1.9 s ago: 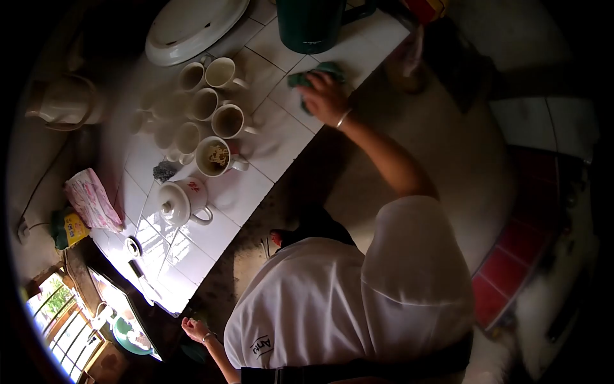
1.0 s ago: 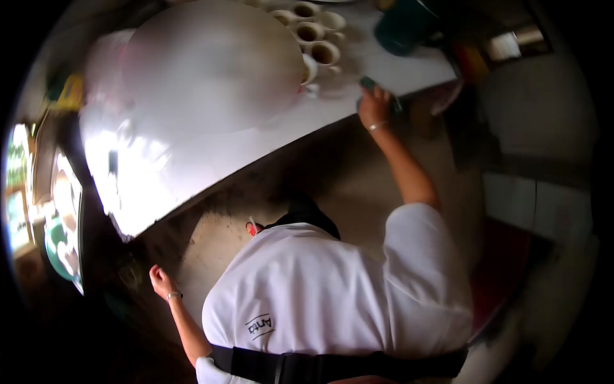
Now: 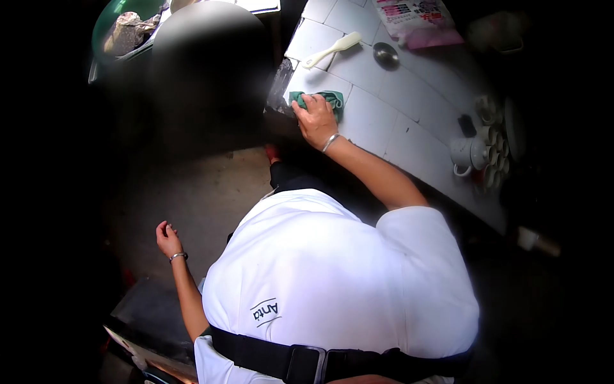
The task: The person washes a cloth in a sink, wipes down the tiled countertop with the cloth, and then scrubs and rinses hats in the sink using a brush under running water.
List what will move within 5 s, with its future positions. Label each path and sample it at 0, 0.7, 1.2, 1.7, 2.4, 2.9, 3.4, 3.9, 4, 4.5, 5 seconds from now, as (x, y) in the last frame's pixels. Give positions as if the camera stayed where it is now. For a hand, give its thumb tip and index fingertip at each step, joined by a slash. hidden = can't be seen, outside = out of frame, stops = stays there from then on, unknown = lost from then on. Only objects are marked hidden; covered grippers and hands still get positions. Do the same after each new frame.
green cleaning cloth: (319, 102) (336, 37) (315, 30) stops
round metal drain cover: (386, 56) (386, 56) (386, 56) (316, 13) outside (219, 14) hidden hidden hidden hidden hidden
gray floral sun hat: (127, 34) (127, 34) (127, 34) (127, 34) (127, 34) (127, 34) (127, 34) (127, 34) (114, 27) (124, 34) (117, 9)
left hand: (166, 226)/(165, 221) (126, 156)/(126, 152) (110, 63)/(113, 59) (115, 48)/(117, 46) (121, 40)/(123, 37) (109, 63)/(111, 60) (108, 55)/(110, 53) (99, 72)/(100, 68) (98, 72)/(100, 68) (99, 61)/(100, 59) (87, 15)/(93, 11)
right hand: (302, 118)/(295, 104) (322, 32)/(322, 29) (322, 23)/(333, 17) (383, 50)/(393, 51) outside (224, 13)/(223, 11) outside (142, 5)/outside (127, 19)/(132, 15) (131, 31)/(134, 26) outside

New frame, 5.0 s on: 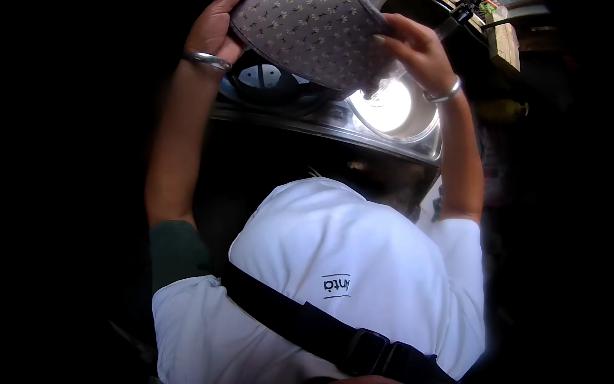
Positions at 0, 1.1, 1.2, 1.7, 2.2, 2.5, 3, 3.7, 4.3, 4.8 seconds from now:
gray floral sun hat: (312, 40) (387, 37) stops
black cap with cartoon face: (261, 83) (260, 70) (258, 70) (267, 69) (271, 63) (354, 50) (430, 92) (409, 85) (388, 84) (388, 95)
light blue patterned sun hat: (228, 89) (228, 89) (228, 89) (228, 89) (308, 60) (270, 73) (269, 72) (252, 75) stops
left hand: outside (278, 127)/(281, 129) (259, 130)/(262, 130) (230, 99)/(234, 90) (234, 80)/(240, 76) (228, 59)/(230, 58) (229, 60)/(234, 49) (367, 52)/(370, 61) (366, 42)/(374, 49) (374, 56)/(383, 63)
right hand: (377, 44)/(370, 22) (256, 103)/(264, 86) (260, 105)/(267, 97) (264, 104)/(273, 91) (282, 76)/(289, 73) (401, 69)/(395, 71) (475, 114)/(463, 109) (454, 106)/(443, 99) (389, 53)/(389, 54) (386, 47)/(387, 59)

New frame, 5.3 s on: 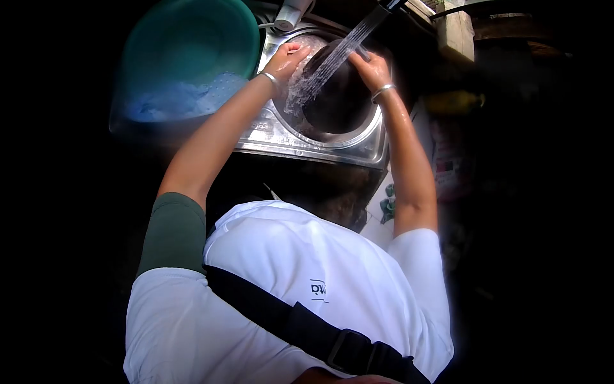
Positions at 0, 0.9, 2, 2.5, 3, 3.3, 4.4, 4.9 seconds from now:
black cap with cartoon face: (336, 88) (302, 87) (317, 104) (322, 106) (312, 103) (309, 109) (416, 124) (425, 232)
left hand: (310, 48)/(299, 48) (298, 90)/(280, 79) (335, 100)/(329, 66) (330, 85)/(331, 69) (309, 86)/(304, 82) (300, 84)/(298, 74) (246, 98)/(243, 85) (182, 115)/(186, 108)
right hand: (347, 52)/(352, 56) (323, 69)/(304, 72) (335, 65)/(336, 59) (347, 38)/(337, 50) (336, 66)/(330, 75) (324, 94)/(323, 97) (462, 128)/(458, 116) (453, 218)/(459, 222)

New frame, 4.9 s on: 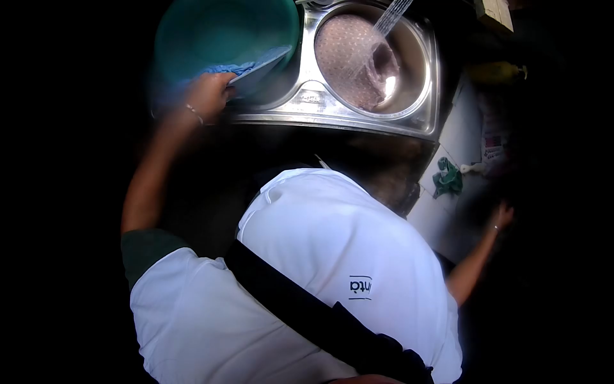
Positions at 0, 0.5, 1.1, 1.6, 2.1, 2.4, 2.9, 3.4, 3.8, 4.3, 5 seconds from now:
light blue patterned sun hat: (230, 75) (204, 24) (345, 45) (340, 59) (342, 64) (338, 62) (341, 61) (331, 57) (338, 45) (356, 22) (410, 20)
left hand: (229, 89)/(232, 83) (128, 10)/outside (261, 50)/(266, 39) (319, 63)/(319, 54) (306, 78)/(302, 67) (306, 73)/(302, 62) (297, 72)/(293, 62) (298, 75)/(294, 67) (326, 89)/(323, 80) (396, 76)/(399, 64) (354, 53)/(357, 79)
right hand: (502, 197)/(507, 203) (434, 118)/(428, 112) (426, 39)/(403, 33) (384, 47)/(385, 48) (392, 46)/(391, 48) (384, 63)/(382, 66) (405, 43)/(406, 40) (385, 47)/(385, 46) (414, 35)/(413, 33) (395, 47)/(396, 26) (480, 36)/(463, 33)

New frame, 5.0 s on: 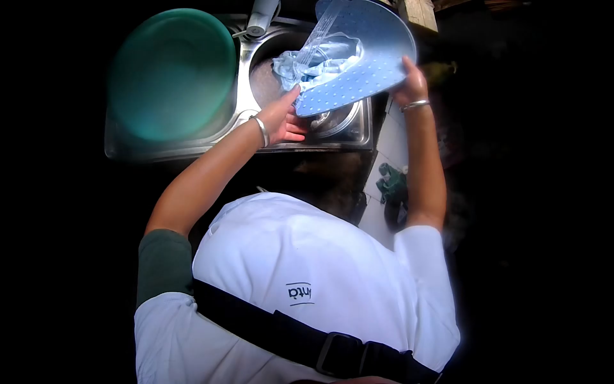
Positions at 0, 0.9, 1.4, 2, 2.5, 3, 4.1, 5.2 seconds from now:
white scrub brush: (427, 161) (427, 161) (427, 161) (427, 161) (427, 161) (427, 161) (441, 165) (370, 103)
light blue patterned sun hat: (347, 60) (292, 80) (288, 82) (287, 85) (287, 87) (285, 83) (283, 86) (287, 88)
left hand: (302, 88)/(303, 110) (230, 70)/(228, 60) (232, 63)/(227, 55) (223, 66)/(222, 63) (258, 99)/(251, 98) (274, 111)/(274, 112) (302, 121)/(299, 126) (301, 126)/(297, 122)
right hand: (404, 56)/(389, 55) (337, 108)/(338, 107) (340, 93)/(339, 94) (347, 89)/(344, 90) (351, 98)/(346, 100) (332, 122)/(322, 123) (428, 164)/(434, 165) (364, 118)/(364, 103)

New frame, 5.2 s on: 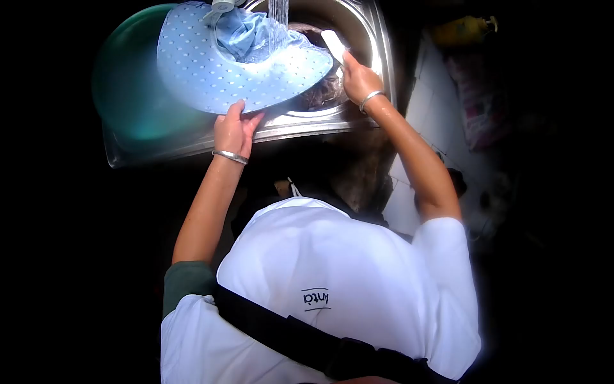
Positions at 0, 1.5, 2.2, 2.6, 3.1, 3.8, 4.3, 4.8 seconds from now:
white scrub brush: (338, 50) (370, 61) (353, 49) (369, 40) (344, 54) (329, 84) (338, 91) (299, 66)
left hand: (241, 100)/(244, 95) (297, 80)/(311, 81) (332, 73)/(343, 77) (333, 99)/(336, 98) (315, 78)/(324, 82) (288, 77)/(303, 70) (289, 79)/(309, 75) (293, 83)/(303, 78)
right hand: (344, 71)/(344, 53) (373, 54)/(352, 57) (353, 34)/(328, 35) (370, 31)/(348, 24) (346, 67)/(346, 48) (342, 99)/(336, 82) (348, 106)/(344, 89) (317, 85)/(307, 68)

